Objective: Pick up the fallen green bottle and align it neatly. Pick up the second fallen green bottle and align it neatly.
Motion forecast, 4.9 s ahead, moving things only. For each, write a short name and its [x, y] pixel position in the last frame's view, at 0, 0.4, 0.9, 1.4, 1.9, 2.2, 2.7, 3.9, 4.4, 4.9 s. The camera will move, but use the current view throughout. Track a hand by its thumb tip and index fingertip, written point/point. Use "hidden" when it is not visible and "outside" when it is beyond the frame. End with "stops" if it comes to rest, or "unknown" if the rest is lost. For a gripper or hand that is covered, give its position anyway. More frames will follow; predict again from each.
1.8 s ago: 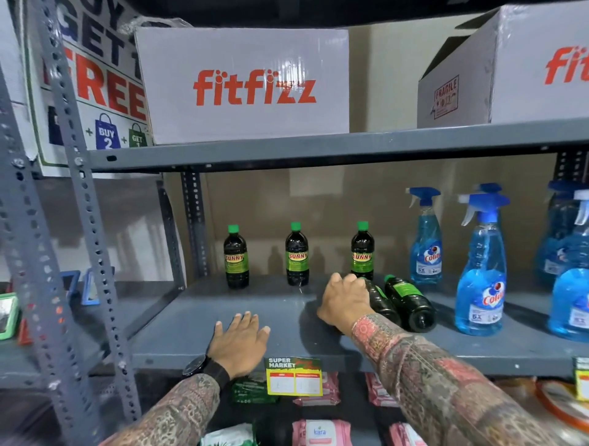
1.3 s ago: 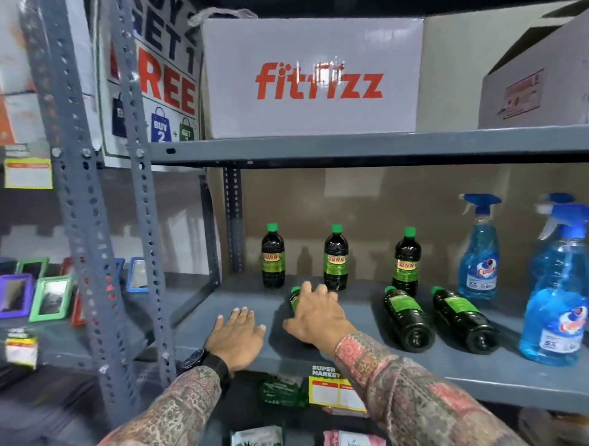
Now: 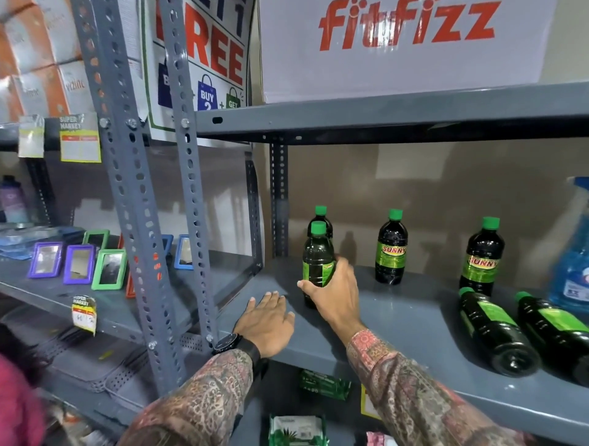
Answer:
dark Sunny bottle with green cap: [494, 331] [494, 331] [494, 331] [494, 331] [494, 331] [494, 331] [425, 308] [400, 271] [398, 269] [395, 270]
left hand: [289, 310]/[281, 292] [289, 311]/[281, 292] [289, 310]/[281, 291] [289, 311]/[281, 291] [321, 327]/[307, 311] [367, 325]/[356, 305] stops
right hand: [301, 283]/[328, 263] [303, 283]/[328, 264] [298, 283]/[327, 265] [304, 286]/[322, 264] [339, 299]/[349, 267] [432, 312]/[454, 285] [407, 309]/[432, 292] [383, 294]/[417, 273] [384, 293]/[412, 276] [385, 296]/[403, 277]

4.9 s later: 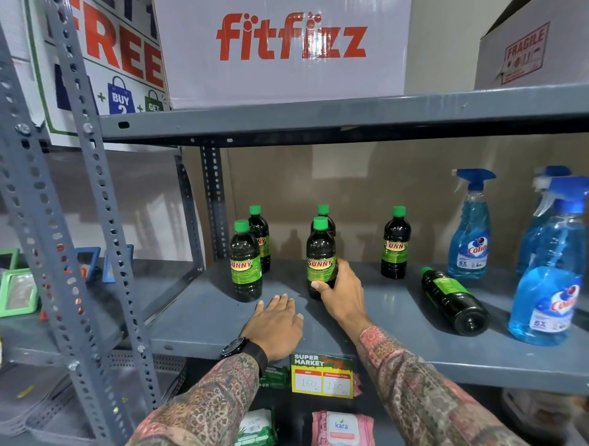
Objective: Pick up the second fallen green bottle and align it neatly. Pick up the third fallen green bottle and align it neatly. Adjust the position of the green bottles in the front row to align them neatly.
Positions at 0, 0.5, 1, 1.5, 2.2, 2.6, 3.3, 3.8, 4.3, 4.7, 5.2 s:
dark Sunny bottle with green cap: [245, 262] [245, 262] [245, 262] [245, 262] [245, 262] [245, 262] [245, 262] [245, 262] [245, 262] [244, 261] [246, 275]
dark Sunny bottle with green cap: [453, 300] [453, 300] [422, 296] [397, 263] [402, 262] stops
left hand: [299, 312]/[290, 294] [360, 320]/[350, 301] [360, 322]/[349, 300] [360, 323]/[350, 302] [360, 322]/[351, 301] [360, 322]/[351, 301] [360, 323]/[351, 302] [360, 323]/[350, 302] [244, 293]/[247, 289] [243, 279]/[244, 256] [243, 294]/[239, 266]
right hand: [314, 284]/[330, 265] [382, 279]/[392, 259] [405, 297]/[433, 277] [389, 274]/[411, 251] [386, 279]/[422, 257] [385, 282]/[418, 265] [383, 282]/[418, 266] [392, 286]/[409, 268] [300, 315]/[303, 296] [242, 296]/[260, 262] [244, 307]/[256, 275]

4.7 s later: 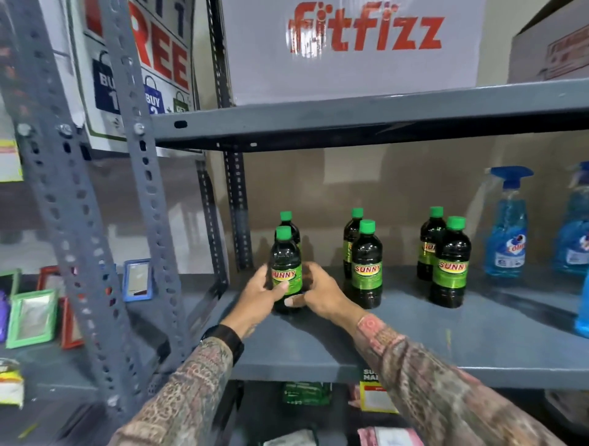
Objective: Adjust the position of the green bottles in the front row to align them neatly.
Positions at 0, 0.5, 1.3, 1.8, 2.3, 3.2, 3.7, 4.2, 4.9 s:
dark Sunny bottle with green cap: [285, 270] [293, 286] [295, 287] [295, 287] [295, 287] [295, 287] [295, 287] [295, 287] [284, 286]
dark Sunny bottle with green cap: [366, 266] [366, 266] [366, 264] [377, 276] [387, 283] stops
dark Sunny bottle with green cap: [451, 264] [451, 264] [451, 264] [451, 264] [451, 264] [457, 270] [467, 279] stops
left hand: [287, 290]/[285, 266] [293, 306]/[284, 277] [373, 282]/[347, 254] [380, 297]/[369, 268] [385, 297]/[370, 272] [466, 283]/[449, 261] [477, 303]/[452, 271] [278, 303]/[264, 280] [263, 283]/[268, 273]
right hand: [286, 309]/[298, 270] [294, 320]/[303, 285] [365, 303]/[377, 266] [377, 315]/[383, 279] [412, 319]/[419, 283] [456, 310]/[460, 279] [467, 324]/[476, 285] [345, 339]/[344, 311] [290, 287]/[295, 277]

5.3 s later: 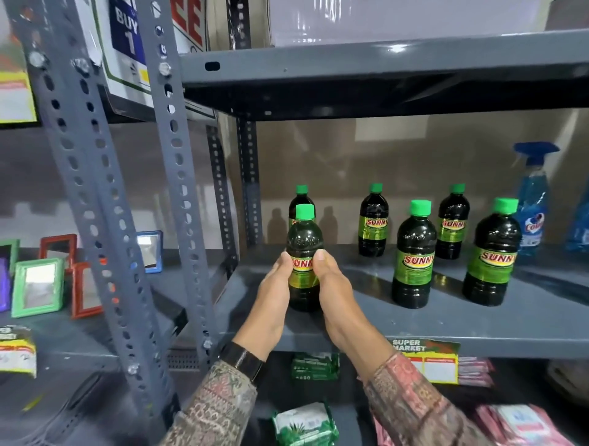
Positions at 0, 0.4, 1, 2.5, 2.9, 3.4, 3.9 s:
dark Sunny bottle with green cap: [493, 254] [493, 254] [493, 254] [511, 251] [517, 252] [529, 256] [528, 254]
left hand: [287, 254]/[303, 252] [279, 258]/[274, 238] [395, 248]/[404, 245] [500, 245]/[481, 245] [496, 240]/[501, 246] [497, 244]/[495, 243] [523, 269]/[524, 241]
right hand: [317, 254]/[305, 245] [339, 259]/[340, 241] [427, 249]/[421, 248] [530, 228]/[511, 231] [540, 234]/[506, 232] [558, 257]/[532, 254] [535, 275]/[524, 252]

